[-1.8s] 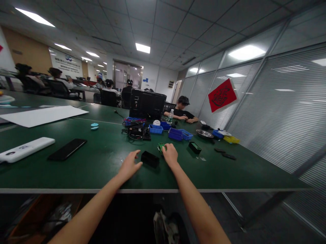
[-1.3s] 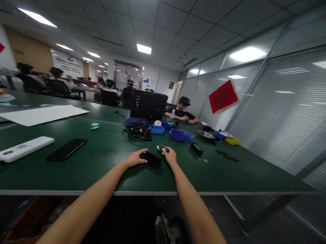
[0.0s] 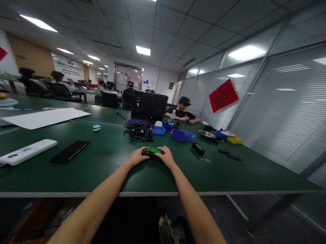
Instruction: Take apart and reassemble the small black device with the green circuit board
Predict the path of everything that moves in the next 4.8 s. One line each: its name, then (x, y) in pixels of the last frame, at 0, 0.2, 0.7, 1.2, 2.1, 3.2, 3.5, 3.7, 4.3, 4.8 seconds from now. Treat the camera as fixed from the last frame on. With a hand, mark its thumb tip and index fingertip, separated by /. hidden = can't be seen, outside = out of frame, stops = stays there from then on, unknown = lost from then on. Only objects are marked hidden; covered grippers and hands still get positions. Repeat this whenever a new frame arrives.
black plastic device casing: (152, 155) (152, 154) (154, 154) (173, 149) (160, 148) (139, 145) (134, 144) (122, 142) (97, 139) (108, 140)
green circuit board: (153, 150) (153, 150) (154, 151) (174, 147) hidden hidden hidden hidden hidden hidden
left hand: (148, 158)/(148, 149) (148, 158)/(148, 148) (145, 155)/(145, 148) (144, 153)/(145, 149) (144, 152)/(145, 150) (141, 150)/(137, 141) (135, 148)/(130, 141) (123, 146)/(118, 140) (101, 142)/(90, 139) (110, 143)/(104, 141)
right hand: (156, 153)/(157, 148) (156, 153)/(157, 148) (157, 153)/(160, 150) (174, 149)/(177, 151) (157, 154)/(161, 147) (149, 153)/(148, 145) (150, 151)/(148, 148) stops

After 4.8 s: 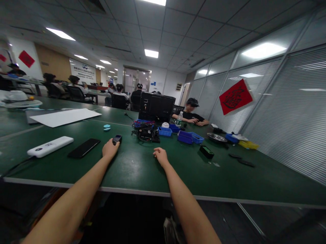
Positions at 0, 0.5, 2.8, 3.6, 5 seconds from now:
black plastic device casing: (117, 140) (144, 146) hidden (166, 150) (164, 153)
green circuit board: hidden hidden (182, 148) (182, 148) (171, 149)
left hand: (119, 142)/(113, 140) (145, 150)/(140, 145) (151, 156)/(153, 149) (151, 156)/(153, 150) (162, 160)/(165, 157)

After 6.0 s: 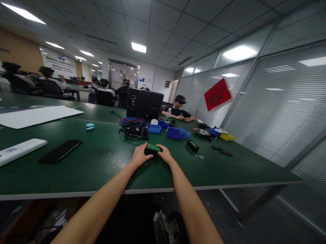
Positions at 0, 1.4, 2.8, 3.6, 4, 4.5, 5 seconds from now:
black plastic device casing: (152, 152) (151, 152) (151, 152) (162, 146) (157, 146) stops
green circuit board: (154, 147) (152, 146) (150, 149) (163, 144) hidden hidden hidden
left hand: (151, 156)/(146, 143) (147, 155)/(145, 143) (146, 154)/(144, 142) (144, 152)/(143, 145) stops
right hand: (159, 152)/(156, 146) (156, 151)/(156, 144) (155, 150)/(155, 145) (164, 147)/(166, 148) (157, 150)/(162, 145) (157, 150)/(161, 148) (157, 149)/(161, 148)

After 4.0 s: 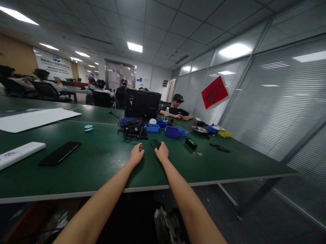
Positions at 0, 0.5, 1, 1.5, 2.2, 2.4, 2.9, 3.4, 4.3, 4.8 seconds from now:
black plastic device casing: (156, 144) (156, 145) (156, 144) (156, 144) (150, 146) (144, 146) (136, 144) (95, 141) (92, 141) (124, 144)
left hand: (143, 151)/(142, 144) (143, 150)/(142, 144) (142, 150)/(142, 144) (143, 150)/(143, 145) (142, 149)/(142, 145) (146, 148)/(141, 143) (136, 150)/(134, 145) (98, 144)/(91, 141) (96, 143)/(87, 142) (128, 147)/(121, 145)
right hand: (156, 149)/(161, 143) (156, 148)/(160, 147) (156, 148)/(160, 147) (156, 148)/(160, 146) (154, 146)/(153, 143) (151, 148)/(147, 146) (154, 148)/(152, 147) stops

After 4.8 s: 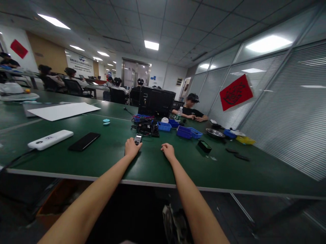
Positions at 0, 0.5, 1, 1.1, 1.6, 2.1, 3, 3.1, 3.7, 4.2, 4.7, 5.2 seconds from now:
black plastic device casing: (138, 140) (151, 142) (156, 142) (161, 142) (176, 141) (154, 147) (156, 148) (156, 148) (158, 152) stops
green circuit board: hidden hidden hidden hidden hidden (174, 144) (174, 144) (174, 144) (174, 144) (168, 145) (167, 146) (167, 139)
left hand: (141, 143)/(134, 141) (155, 147)/(149, 143) (152, 150)/(153, 144) (151, 149)/(152, 144) (151, 149)/(152, 145) (146, 147)/(147, 139) (149, 144)/(148, 140) (149, 144)/(148, 140) (155, 146)/(155, 147) (155, 146)/(154, 147) (156, 149)/(154, 143) (153, 155)/(152, 141)
right hand: (164, 147)/(161, 146) (163, 146)/(161, 145) (156, 146)/(161, 144) (160, 146)/(165, 145) (174, 144)/(179, 144) (158, 150)/(159, 144) (159, 149)/(160, 145) (161, 147)/(160, 148) (173, 145)/(177, 147) (169, 148)/(172, 145) (167, 148)/(171, 144) (169, 143)/(169, 140)

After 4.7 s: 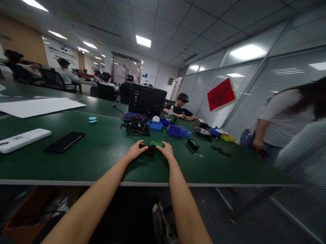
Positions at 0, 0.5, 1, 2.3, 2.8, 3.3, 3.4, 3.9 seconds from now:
black plastic device casing: (147, 150) (147, 149) (147, 148) (154, 144) (158, 144) (153, 143) (153, 143) (145, 144)
green circuit board: (157, 144) (157, 137) (148, 142) (155, 142) (159, 142) hidden hidden hidden
left hand: (146, 147)/(144, 142) (143, 153)/(142, 140) (143, 153)/(141, 139) (141, 149)/(139, 139) (142, 149)/(140, 140) (142, 149)/(141, 141) (142, 149)/(141, 141) (138, 148)/(140, 140)
right hand: (157, 146)/(162, 143) (159, 141)/(159, 139) (153, 147)/(154, 141) (155, 146)/(159, 143) (162, 143)/(162, 143) (153, 146)/(157, 142) (154, 147)/(157, 143) (146, 148)/(147, 144)

